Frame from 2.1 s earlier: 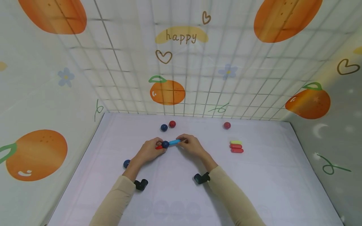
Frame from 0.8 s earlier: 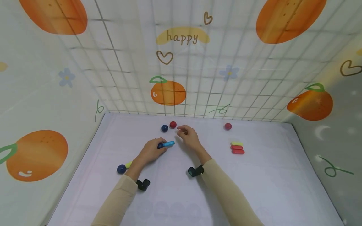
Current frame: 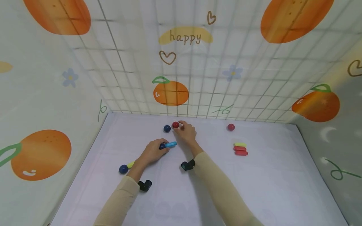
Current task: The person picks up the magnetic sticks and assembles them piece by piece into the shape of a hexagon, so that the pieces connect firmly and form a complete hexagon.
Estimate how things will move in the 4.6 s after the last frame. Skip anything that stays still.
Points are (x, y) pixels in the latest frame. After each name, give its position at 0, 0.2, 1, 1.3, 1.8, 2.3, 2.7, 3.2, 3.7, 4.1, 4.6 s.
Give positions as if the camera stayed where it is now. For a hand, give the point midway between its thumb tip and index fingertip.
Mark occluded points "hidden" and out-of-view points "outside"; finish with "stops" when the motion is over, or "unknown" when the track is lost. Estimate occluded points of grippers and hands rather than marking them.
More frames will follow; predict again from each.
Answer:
chain of magnetic sticks and balls: (161, 147) (161, 147) (161, 147) (161, 147) (162, 147) (162, 147) (162, 147) (143, 158) stops
red magnetic ball: (175, 125) (175, 125) (182, 130) (186, 135) (187, 143) (183, 143) (180, 143) stops
right hand: (176, 125) (175, 125) (181, 130) (185, 135) (186, 143) (182, 143) (180, 143) (179, 143) (179, 144) (185, 144) (208, 148)

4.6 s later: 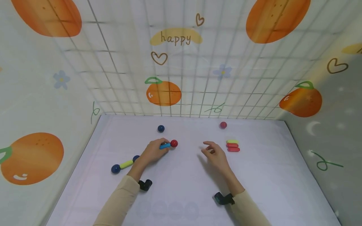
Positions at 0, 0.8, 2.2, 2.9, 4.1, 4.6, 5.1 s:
red magnetic ball: (174, 144) (173, 144) (172, 144) (172, 144) (173, 144) (171, 146) (167, 146)
red magnetic stick: (234, 149) (233, 149) (222, 149) (204, 144) (182, 142) (180, 143) (174, 145)
right hand: (201, 146) (233, 148) (224, 149) (205, 144) (183, 141) (181, 142) (177, 143)

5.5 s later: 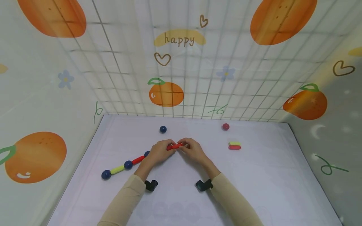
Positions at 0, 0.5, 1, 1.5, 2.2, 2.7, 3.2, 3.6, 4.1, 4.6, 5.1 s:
red magnetic ball: (226, 127) (226, 127) (226, 127) (226, 127) (220, 123) (217, 123) (210, 125) (201, 133) (193, 142) (190, 145) (188, 145)
right hand: (178, 145) (181, 143) (198, 128) (224, 127) (221, 125) (216, 121) (208, 125) (198, 133) (191, 142) (187, 145) (185, 145)

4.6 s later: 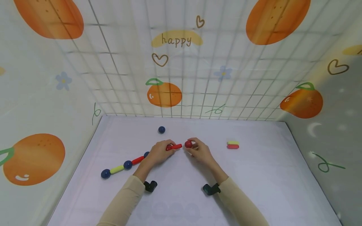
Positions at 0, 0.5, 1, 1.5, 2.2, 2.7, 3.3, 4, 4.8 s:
red magnetic stick: (233, 146) (233, 146) (233, 146) (233, 146) (233, 146) (233, 146) (233, 147) (216, 148) (203, 143)
right hand: (186, 145) (184, 145) (188, 145) (207, 149) (232, 147) (235, 146) (233, 148) (217, 148) (203, 143)

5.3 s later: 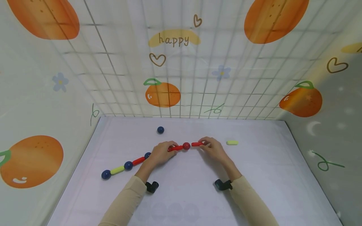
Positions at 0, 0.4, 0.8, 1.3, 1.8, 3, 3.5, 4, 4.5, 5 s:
chain of magnetic sticks and balls: (138, 161) (138, 161) (139, 159) (140, 159) (145, 157) (143, 158) (144, 158) (148, 157) (150, 162) (151, 164)
left hand: (177, 150) (177, 149) (178, 148) (174, 147) (143, 154) (133, 170) (140, 167) (147, 166) (151, 171) (153, 174)

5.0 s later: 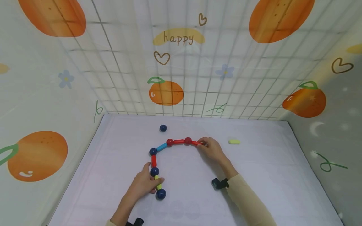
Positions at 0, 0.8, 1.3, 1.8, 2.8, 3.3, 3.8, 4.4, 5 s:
chain of magnetic sticks and balls: (154, 161) (155, 167) (153, 155) (153, 157) (145, 162) stops
light blue magnetic stick: (162, 147) (161, 147) (161, 147) (161, 147) (153, 152) stops
red magnetic ball: (170, 143) (170, 143) (169, 143) (168, 142) (161, 146) stops
red magnetic stick: (196, 143) (196, 144) (196, 144) (195, 145) (187, 149) (183, 149) (183, 149) (189, 151) (189, 150)
dark blue magnetic ball: (163, 128) (163, 128) (163, 128) (163, 128) (163, 128) (163, 128) (166, 127) (186, 130) (199, 142)
left hand: (156, 171) (172, 147) (191, 141) (190, 144) (184, 148) stops
right hand: (196, 144) (197, 144) (198, 144) (197, 144) (168, 124) (163, 127) (166, 126) (185, 130) (198, 142)

